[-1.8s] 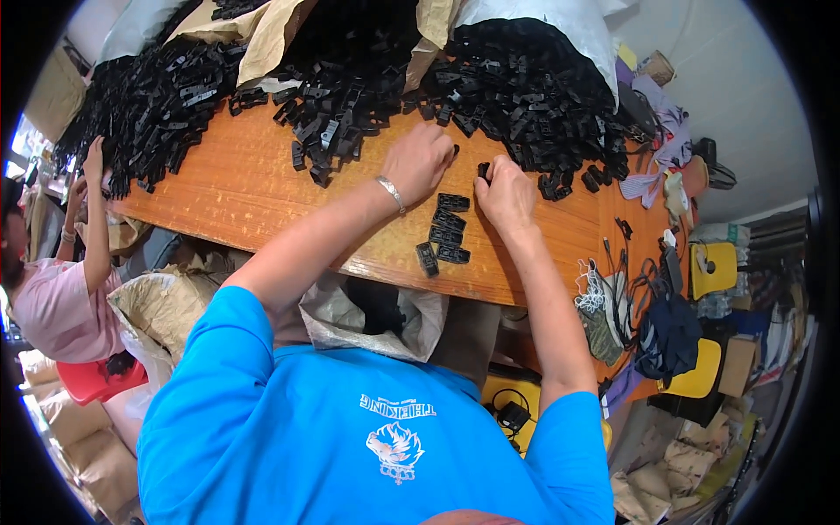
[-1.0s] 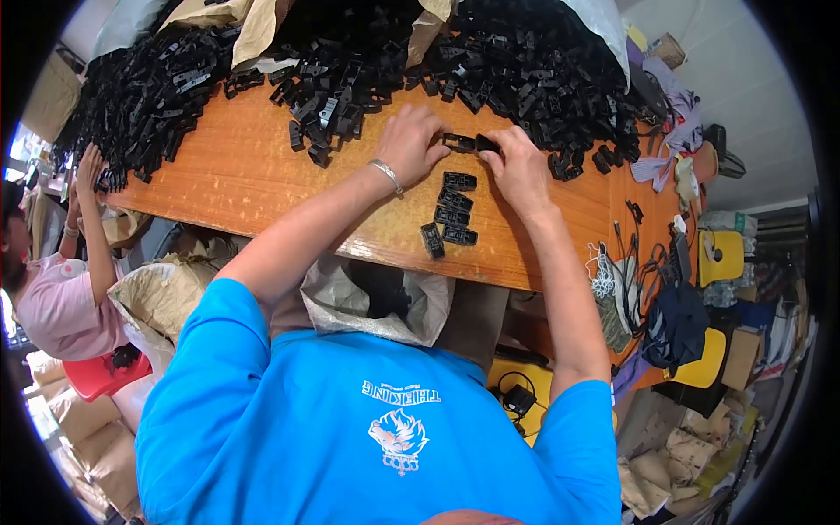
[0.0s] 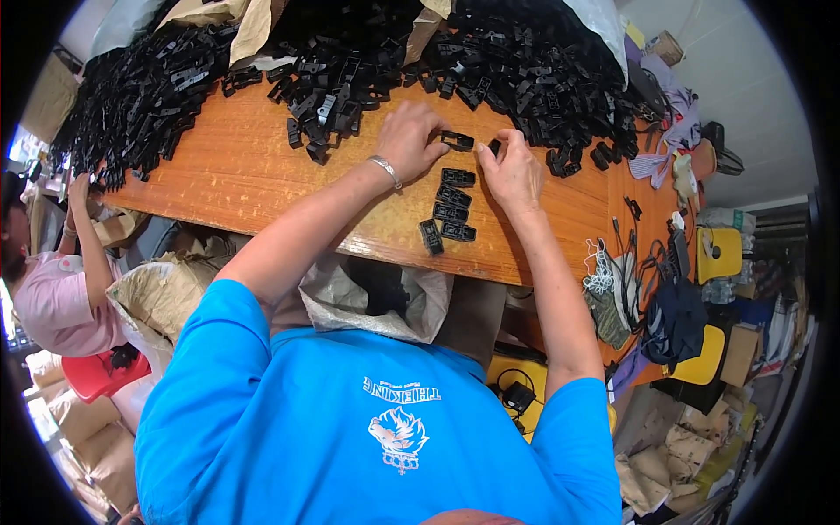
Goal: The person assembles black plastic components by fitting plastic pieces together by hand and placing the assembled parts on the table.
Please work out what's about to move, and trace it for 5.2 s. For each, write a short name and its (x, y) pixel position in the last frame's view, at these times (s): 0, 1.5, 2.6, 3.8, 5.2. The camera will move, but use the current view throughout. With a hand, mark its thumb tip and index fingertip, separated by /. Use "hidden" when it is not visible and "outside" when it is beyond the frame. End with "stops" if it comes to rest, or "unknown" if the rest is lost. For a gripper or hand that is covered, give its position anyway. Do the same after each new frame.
black plastic frame: (457, 139) (452, 137) (454, 172) stops
black plastic insert: (493, 147) (457, 139) hidden hidden hidden
black plastic frame: hidden hidden (448, 87) (460, 124) (428, 134)
black plastic insert: hidden hidden (465, 94) (482, 162) hidden
left hand: (444, 147)/(443, 131) (447, 144)/(445, 131) (453, 97)/(439, 81) (471, 141)/(477, 119) (436, 142)/(430, 132)
right hand: (487, 148)/(506, 136) (456, 145)/(458, 132) (463, 104)/(470, 97) (480, 122)/(476, 123) (440, 134)/(444, 128)

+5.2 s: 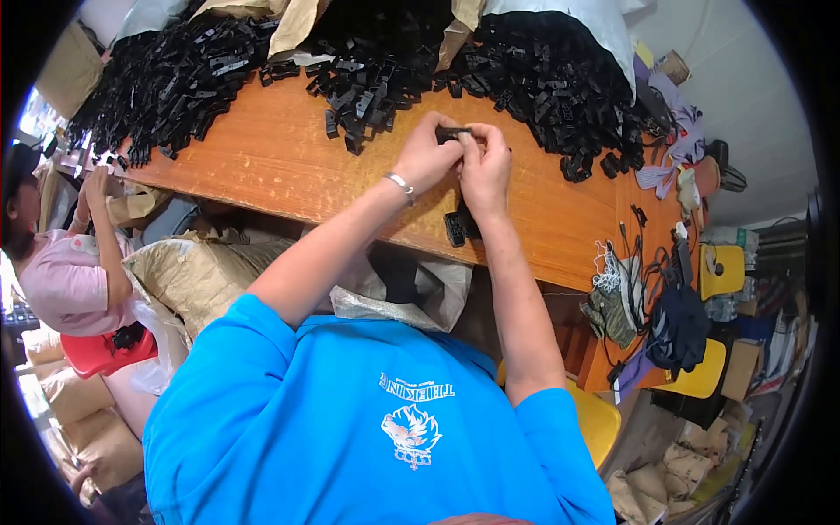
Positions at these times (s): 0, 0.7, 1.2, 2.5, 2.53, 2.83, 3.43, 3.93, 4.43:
black plastic frame: (450, 133) (466, 123) (479, 137) (467, 147) (468, 145) (473, 158) hidden hidden hidden
black plastic insert: hidden (496, 159) (494, 163) (472, 148) (473, 147) hidden hidden hidden hidden
left hand: (458, 139)/(452, 131) (464, 131)/(468, 115) (466, 139)/(478, 123) (468, 140)/(463, 139) (469, 138)/(462, 139) (469, 148)/(465, 145) (402, 203)/(403, 206) (486, 118)/(487, 100) (481, 128)/(485, 121)
right hand: (461, 133)/(464, 128) (497, 142)/(504, 128) (497, 159)/(506, 151) (478, 150)/(478, 140) (476, 148)/(477, 139) (481, 161)/(479, 151) (425, 255)/(420, 237) (499, 110)/(500, 93) (494, 119)/(501, 111)

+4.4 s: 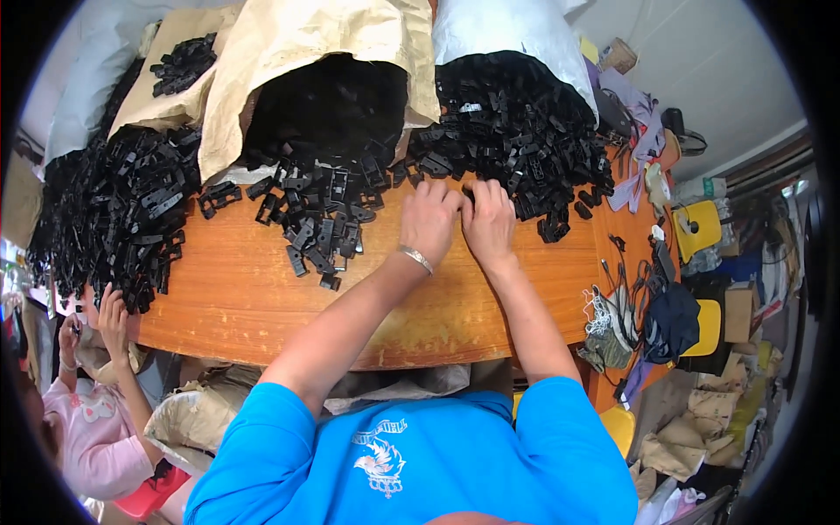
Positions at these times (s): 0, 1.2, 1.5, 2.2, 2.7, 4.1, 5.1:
black plastic frame: hidden (490, 282) (472, 284) (466, 294) (441, 355) (448, 370) (448, 370)
black plastic insert: (467, 193) (481, 243) (468, 252) (459, 259) hidden hidden hidden
left hand: (453, 212)/(456, 204) (450, 271)/(448, 248) (451, 266)/(446, 246) (448, 252)/(440, 238) (434, 185)/(429, 151) (438, 228)/(437, 209) (446, 241)/(446, 231)
right hand: (465, 197)/(471, 187) (480, 253)/(485, 235) (469, 261)/(471, 242) (463, 269)/(462, 252) (431, 320)/(427, 304) (443, 175)/(442, 166) (471, 238)/(480, 224)

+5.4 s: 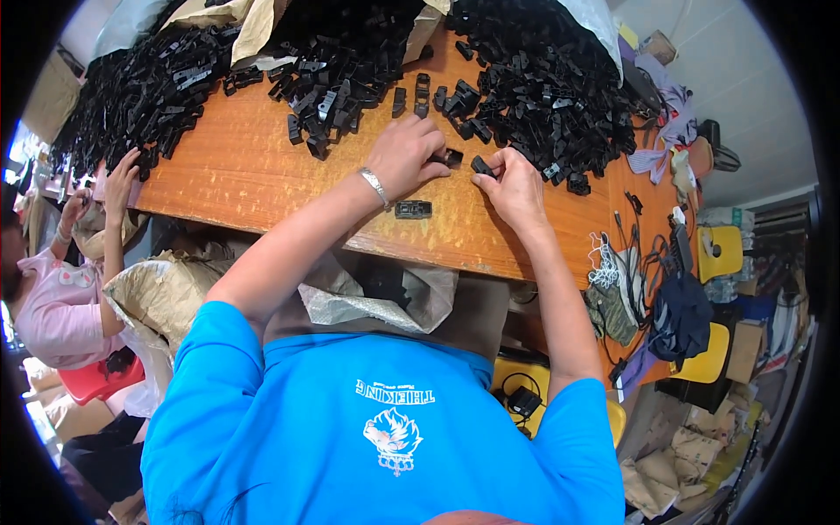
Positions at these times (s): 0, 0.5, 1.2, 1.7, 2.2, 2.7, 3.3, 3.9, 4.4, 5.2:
black plastic frame: (448, 157) (439, 157) (429, 158) (435, 201) (429, 218) stops
black plastic insert: (482, 167) (457, 161) (447, 163) hidden hidden hidden hidden hidden hidden hidden
black plastic frame: hidden hidden hidden hidden hidden (462, 150) (457, 164) (449, 160) (446, 183) (428, 211)
black plastic insert: hidden hidden hidden hidden (466, 128) (489, 148) (477, 183) (456, 162) hidden hidden
left hand: (443, 167)/(436, 153) (432, 172)/(428, 151) (433, 168)/(425, 156) (426, 167)/(417, 161) (450, 123)/(460, 113) (446, 154)/(447, 149) (439, 169)/(443, 149) (437, 168)/(436, 154) (443, 168)/(437, 166) (403, 117)/(416, 106)
right hand: (478, 179)/(494, 169) (455, 171)/(461, 152) (447, 172)/(447, 155) (442, 191)/(441, 176) (477, 128)/(475, 120) (481, 150)/(488, 148) (482, 191)/(482, 172) (458, 172)/(458, 158) (451, 191)/(453, 176) (494, 167)/(504, 159)

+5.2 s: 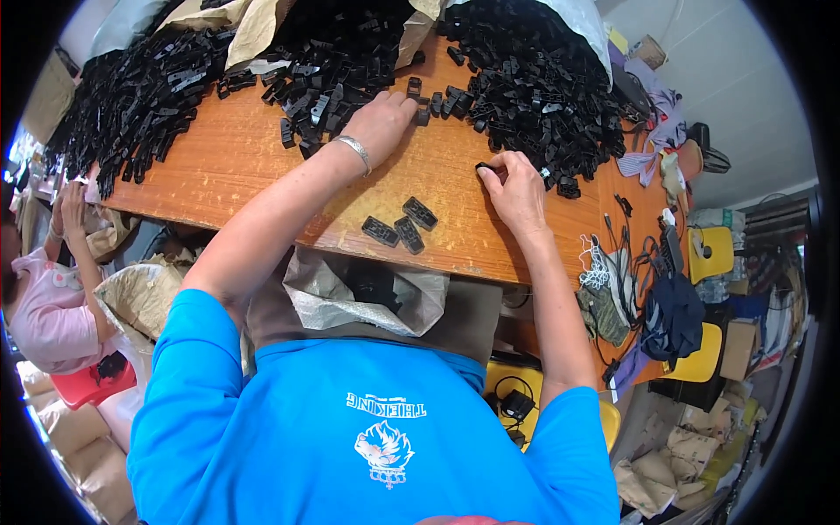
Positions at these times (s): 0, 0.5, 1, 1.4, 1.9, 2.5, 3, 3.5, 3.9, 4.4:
black plastic frame: hidden (437, 152) (435, 162) (432, 162) (434, 162) (416, 195) stops
black plastic insert: (486, 168) (472, 194) (483, 197) (450, 164) (440, 163) hidden hidden hidden hidden hidden
black plastic frame: hidden hidden (432, 118) (432, 118) (432, 118) (434, 122) (435, 129) (445, 142) (439, 149) (438, 152)
black plastic insert: hidden hidden hidden hidden hidden (501, 139) (503, 145) (499, 152) (464, 153) (448, 153)
left hand: (395, 122)/(407, 111) (428, 144)/(429, 136) (416, 170)/(418, 148) (416, 168)/(416, 153) (429, 156)/(418, 153) (423, 126)/(423, 115) (423, 142)/(423, 131) (436, 149)/(438, 137) (425, 153)/(424, 136) (425, 160)/(423, 143)
right hand: (485, 172)/(494, 164) (466, 188)/(467, 183) (476, 208)/(484, 192) (446, 176)/(453, 159) (437, 174)/(437, 155) (501, 139)/(510, 129) (496, 144)/(508, 138) (498, 163)/(508, 131) (465, 162)/(467, 141) (446, 160)/(445, 143)

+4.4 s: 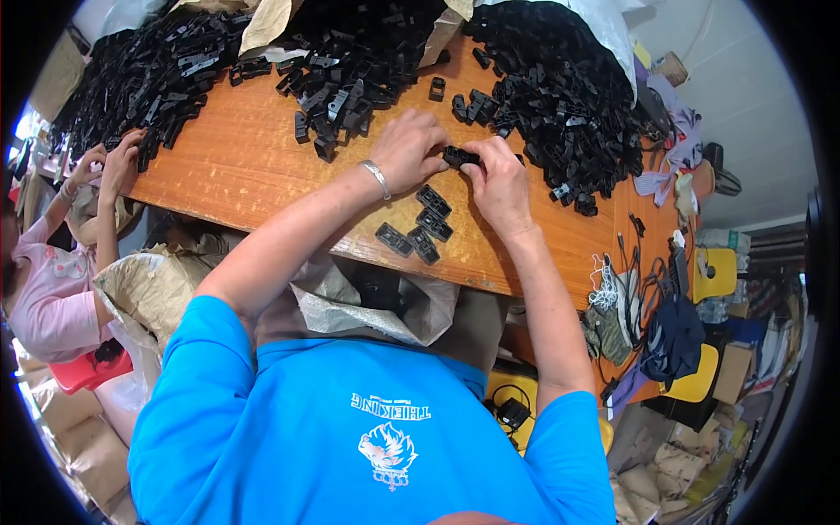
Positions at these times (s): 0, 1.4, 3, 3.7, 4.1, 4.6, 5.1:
black plastic frame: (458, 157) (456, 208) stops
black plastic frame: hidden (489, 110) (467, 166) (465, 192) stops
black plastic insert: hidden (515, 169) (472, 168) hidden hidden hidden hidden
black plastic piece: hidden hidden hidden (453, 117) (457, 131) (458, 145) (475, 147)
black plastic insert: hidden hidden hidden (479, 126) (486, 139) (487, 146) (507, 160)
left hand: (443, 165)/(442, 146) (489, 117)/(480, 108) (467, 163)/(458, 153) (438, 117)/(444, 100) (447, 132)/(445, 119) (448, 149)/(446, 133) (465, 149)/(468, 134)
right hand: (466, 167)/(467, 149) (508, 172)/(521, 160) (473, 177)/(476, 158) (486, 134)/(492, 125) (479, 146)/(493, 136) (483, 152)/(496, 142) (501, 166)/(514, 149)

